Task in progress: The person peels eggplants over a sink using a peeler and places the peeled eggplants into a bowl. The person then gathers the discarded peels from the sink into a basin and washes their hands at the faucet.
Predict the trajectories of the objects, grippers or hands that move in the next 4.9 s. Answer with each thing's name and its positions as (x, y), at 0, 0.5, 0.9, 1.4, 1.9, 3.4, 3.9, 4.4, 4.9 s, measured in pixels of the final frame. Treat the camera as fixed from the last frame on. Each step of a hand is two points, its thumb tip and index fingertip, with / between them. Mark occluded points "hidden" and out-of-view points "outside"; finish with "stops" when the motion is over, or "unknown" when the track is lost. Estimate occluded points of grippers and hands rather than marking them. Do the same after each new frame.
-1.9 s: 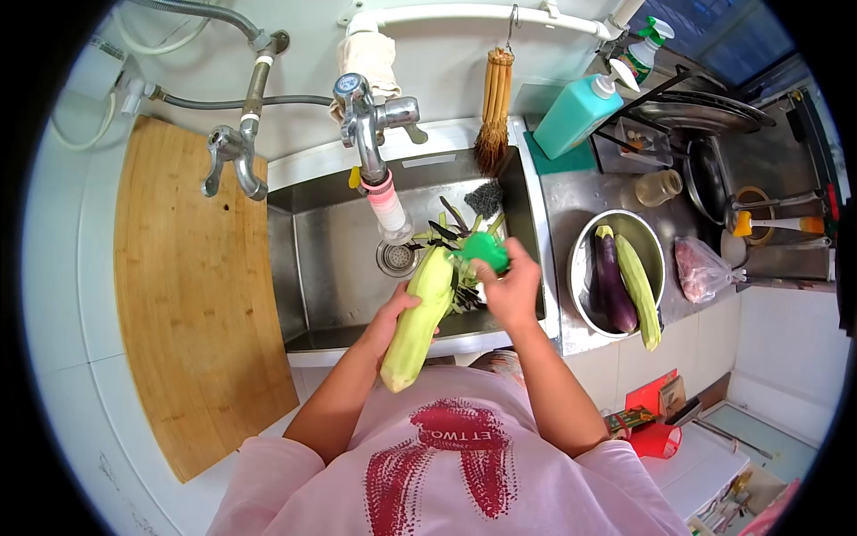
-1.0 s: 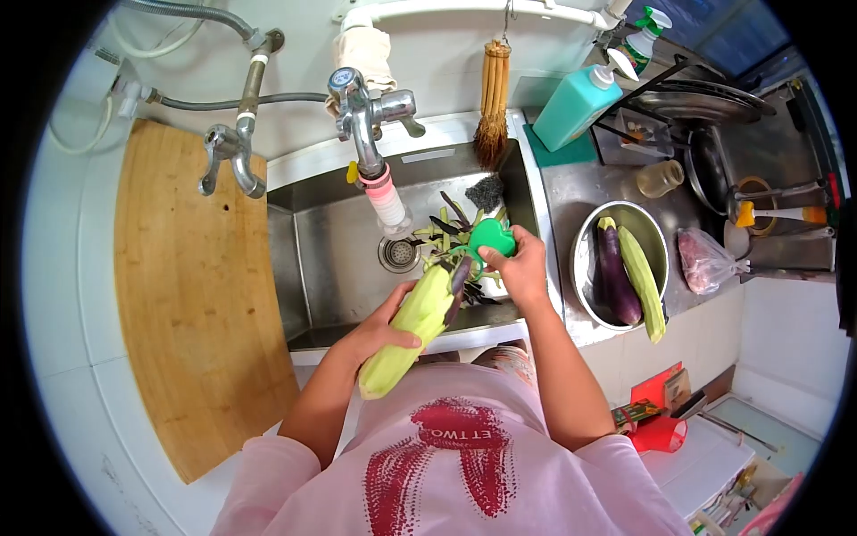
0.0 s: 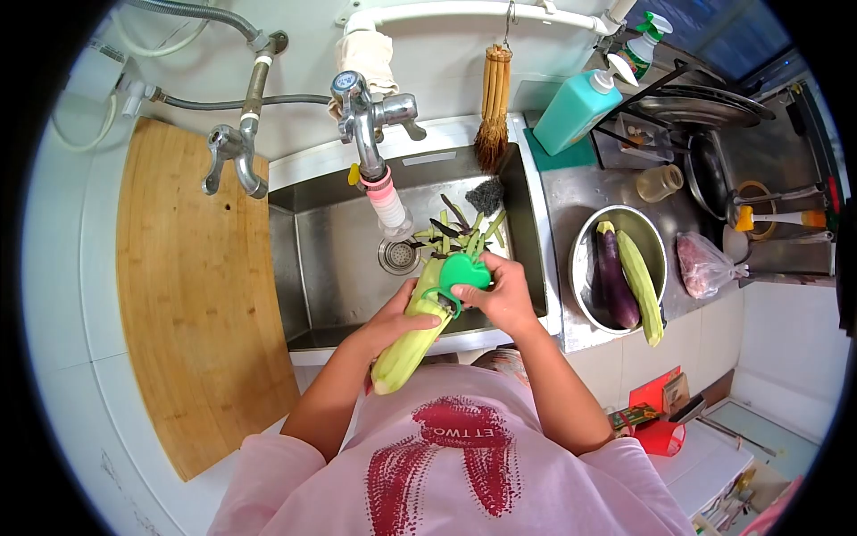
green vegetable peeler: (462, 276) (487, 257) (487, 253) (467, 273) (496, 245) (460, 273) (467, 276) (481, 268) (458, 274)
left hand: (439, 322)/(431, 283) (428, 337)/(426, 290) (427, 323)/(426, 287) (427, 322)/(425, 283) (416, 317)/(420, 277) (424, 318)/(428, 280) (430, 316)/(437, 292) (427, 335)/(437, 298) (432, 327)/(434, 288)
right hand: (453, 290)/(461, 277) (482, 266)/(490, 258) (477, 264)/(487, 258) (458, 282)/(466, 276) (488, 253)/(498, 252) (452, 281)/(460, 273) (461, 285)/(467, 278) (477, 277)/(481, 270) (458, 276)/(450, 267)

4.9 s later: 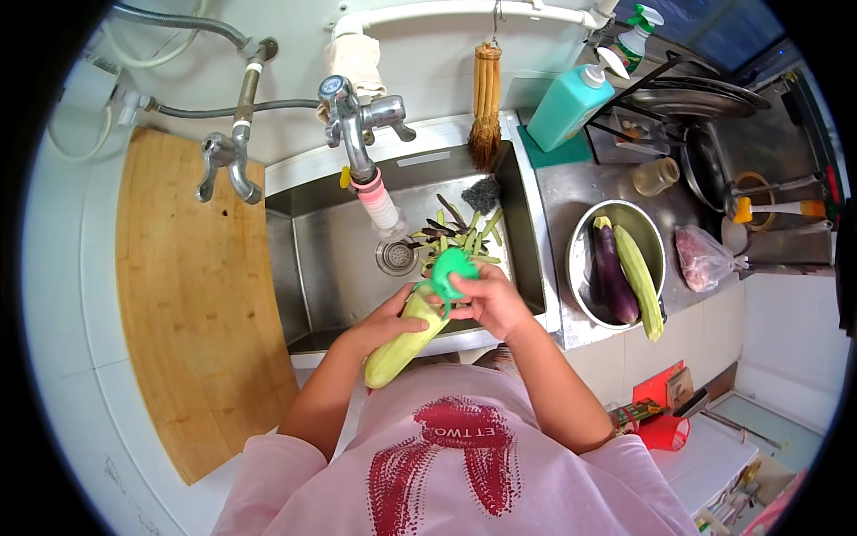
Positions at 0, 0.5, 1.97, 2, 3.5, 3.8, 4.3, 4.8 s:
green vegetable peeler: (453, 273) (473, 252) (492, 252) (491, 252) (489, 248) (456, 265) (482, 254) (453, 265)
pale green, mostly peeled eggplant: (407, 336) (414, 331) (415, 320) (415, 319) (410, 311) stops
left hand: (428, 327)/(429, 288) (432, 332)/(426, 290) (419, 312)/(424, 275) (420, 311)/(424, 275) (408, 298)/(420, 268) (413, 293)/(421, 267) (407, 298)/(416, 270) (410, 287)/(425, 271)
right hand: (452, 275)/(445, 266) (471, 255)/(467, 243) (483, 262)/(497, 262) (482, 260)/(495, 261) (481, 259)/(494, 259) (447, 277)/(461, 275) (476, 264)/(486, 260) (443, 276)/(454, 273)

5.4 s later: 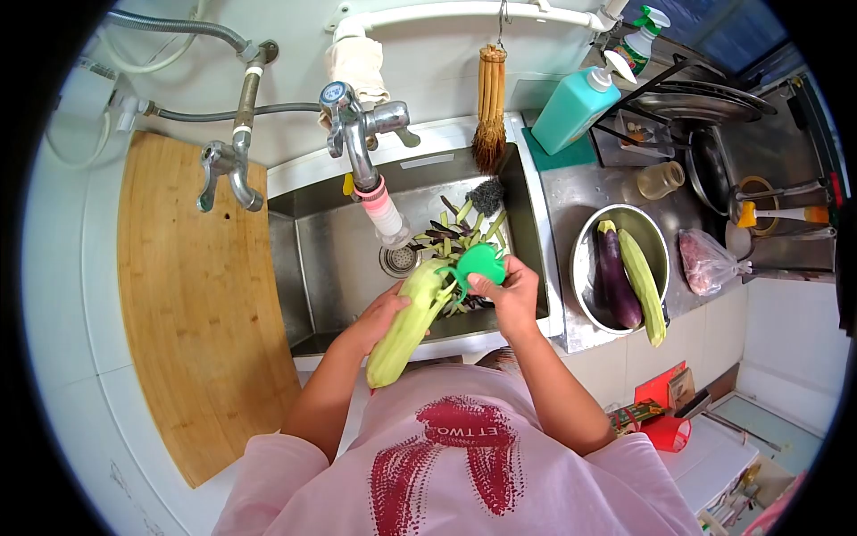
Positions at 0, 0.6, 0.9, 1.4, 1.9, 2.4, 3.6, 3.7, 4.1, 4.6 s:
green vegetable peeler: (479, 265) (492, 261) (466, 274) (474, 266) (476, 264) (489, 254) (506, 254) (514, 254) (488, 275) (503, 260)
pale green, mostly peeled eggplant: (410, 323) (410, 334) (407, 323) (405, 327) (406, 333) (410, 318) (431, 329) (428, 326) (422, 325) (419, 327)
left hand: (409, 300)/(423, 279) (407, 314)/(424, 293) (413, 306)/(412, 275) (401, 296)/(415, 280) (406, 308)/(414, 286) (425, 321)/(421, 280) (443, 335)/(456, 297) (440, 330)/(449, 291) (442, 322)/(441, 287) (426, 316)/(430, 289)
right hand: (470, 275)/(481, 272) (486, 269)/(494, 265) (469, 278)/(458, 264) (471, 269)/(471, 259) (469, 270)/(475, 265) (483, 265)/(493, 262) (499, 264)/(514, 268) (504, 259)/(518, 267) (479, 282)/(488, 282) (496, 267)/(505, 264)

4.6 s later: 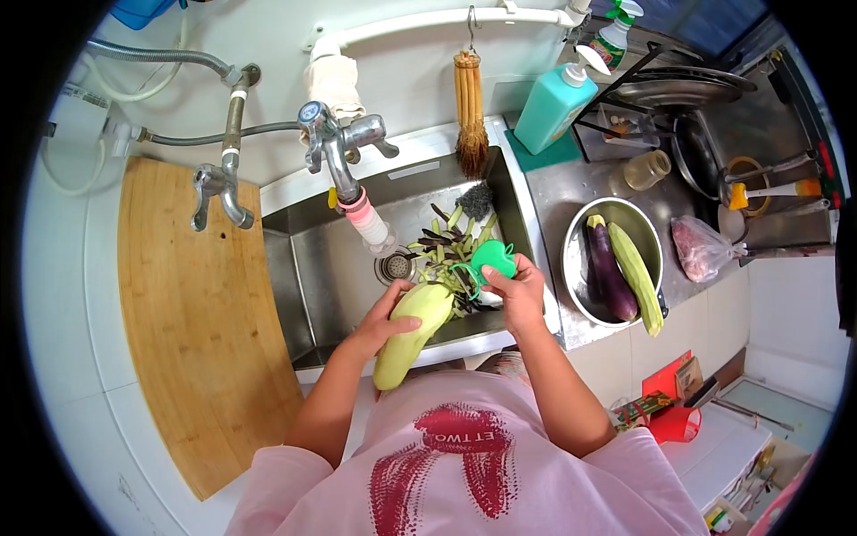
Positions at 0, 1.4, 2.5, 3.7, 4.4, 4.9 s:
green vegetable peeler: (490, 261) (466, 273) (475, 269) (486, 268) (486, 266) (475, 267)
left hand: (418, 320)/(421, 295) (424, 348)/(429, 299) (420, 317)/(417, 293) (417, 319)/(419, 284) (402, 289)/(412, 276) (417, 298)/(424, 282)
right hand: (484, 268)/(492, 265) (463, 279)/(468, 274) (469, 277)/(478, 275) (480, 271)/(486, 274) (477, 276)/(483, 272) (466, 274)/(471, 268)

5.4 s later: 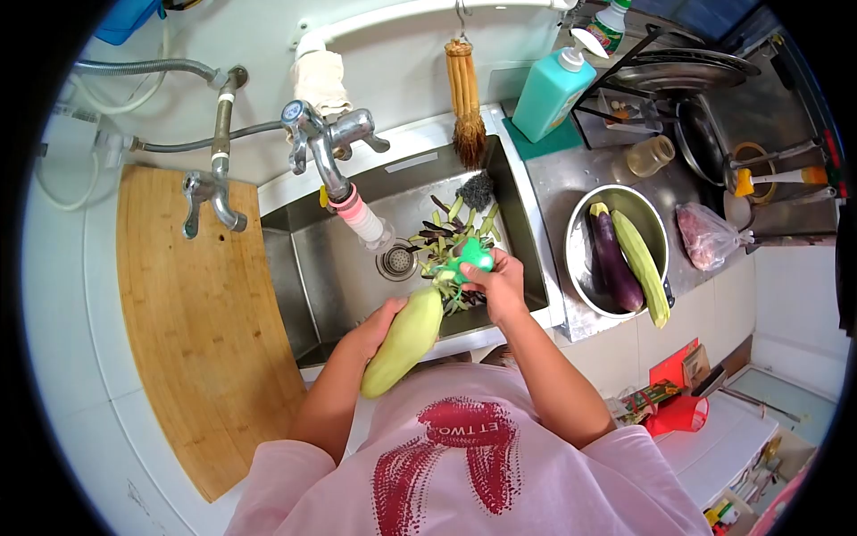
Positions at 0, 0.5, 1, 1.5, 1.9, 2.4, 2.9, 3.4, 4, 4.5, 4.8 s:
green vegetable peeler: (471, 260) (480, 248) (470, 258) (531, 267) (665, 266) (691, 251) (681, 254) (684, 254) (675, 241) (568, 250) (516, 287)
pale green, mostly peeled eggplant: (404, 340) (405, 335) (405, 329) (468, 309) (583, 284) (611, 273) (604, 273) stops
purple eggplant: (612, 260) (612, 260) (612, 260) (612, 260) (612, 260) (612, 260) (612, 260) (630, 258) (634, 250) (502, 305) (459, 299)
left hand: (408, 297)/(435, 315) (401, 288)/(427, 302) (400, 278)/(426, 297) (475, 283)/(480, 268) (612, 249)/(577, 232) (642, 271)/(631, 262) (617, 228)/(598, 205) (631, 226)/(614, 201) (620, 283)/(591, 258) (479, 285)/(509, 304) (435, 292)/(464, 303)
right hand: (461, 266)/(467, 262) (471, 257)/(481, 255) (469, 266)/(475, 263) (541, 267)/(527, 258) (682, 267)/(665, 251) (700, 251)/(690, 245) (686, 252)/(679, 251) (688, 252)/(681, 252) (686, 243)/(669, 226) (576, 250)/(563, 233) (514, 295)/(512, 279)

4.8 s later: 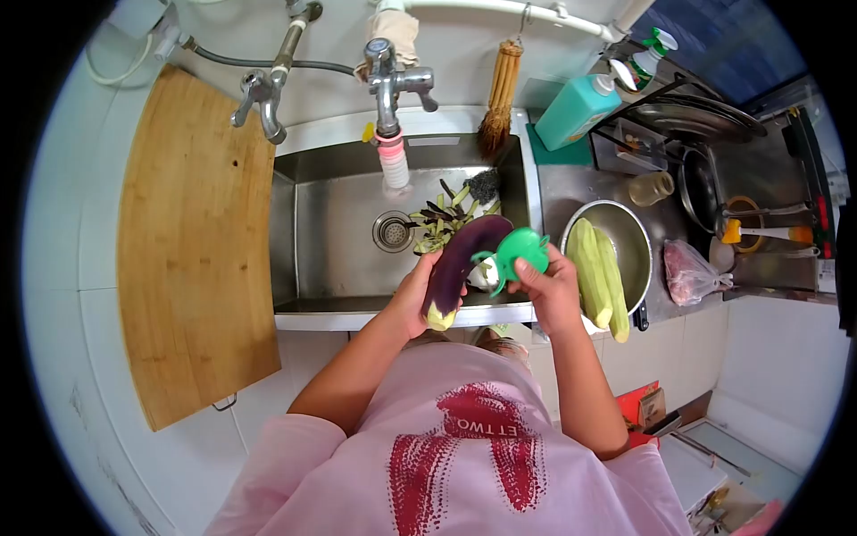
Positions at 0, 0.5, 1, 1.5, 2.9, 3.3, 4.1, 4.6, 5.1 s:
green vegetable peeler: (520, 255) (427, 266) (428, 257) (447, 239) (430, 260) (437, 255) (474, 234) (426, 274) (465, 250)
purple eggplant: (458, 263) (422, 264) (417, 268) (409, 276) (414, 258) (416, 269) (411, 264) (423, 263) (419, 283)
left hand: (438, 249)/(462, 267) (403, 245)/(433, 254) (402, 250)/(425, 259) (393, 257)/(408, 270) (395, 242)/(421, 254) (400, 245)/(424, 260) (391, 254)/(413, 270) (400, 250)/(426, 264) (401, 262)/(424, 283)
right hand: (517, 260)/(516, 247) (422, 277)/(426, 264) (425, 262)/(430, 254) (448, 249)/(448, 238) (415, 272)/(419, 263) (423, 270)/(423, 260) (456, 238)/(465, 238) (412, 293)/(411, 282) (450, 258)/(454, 249)

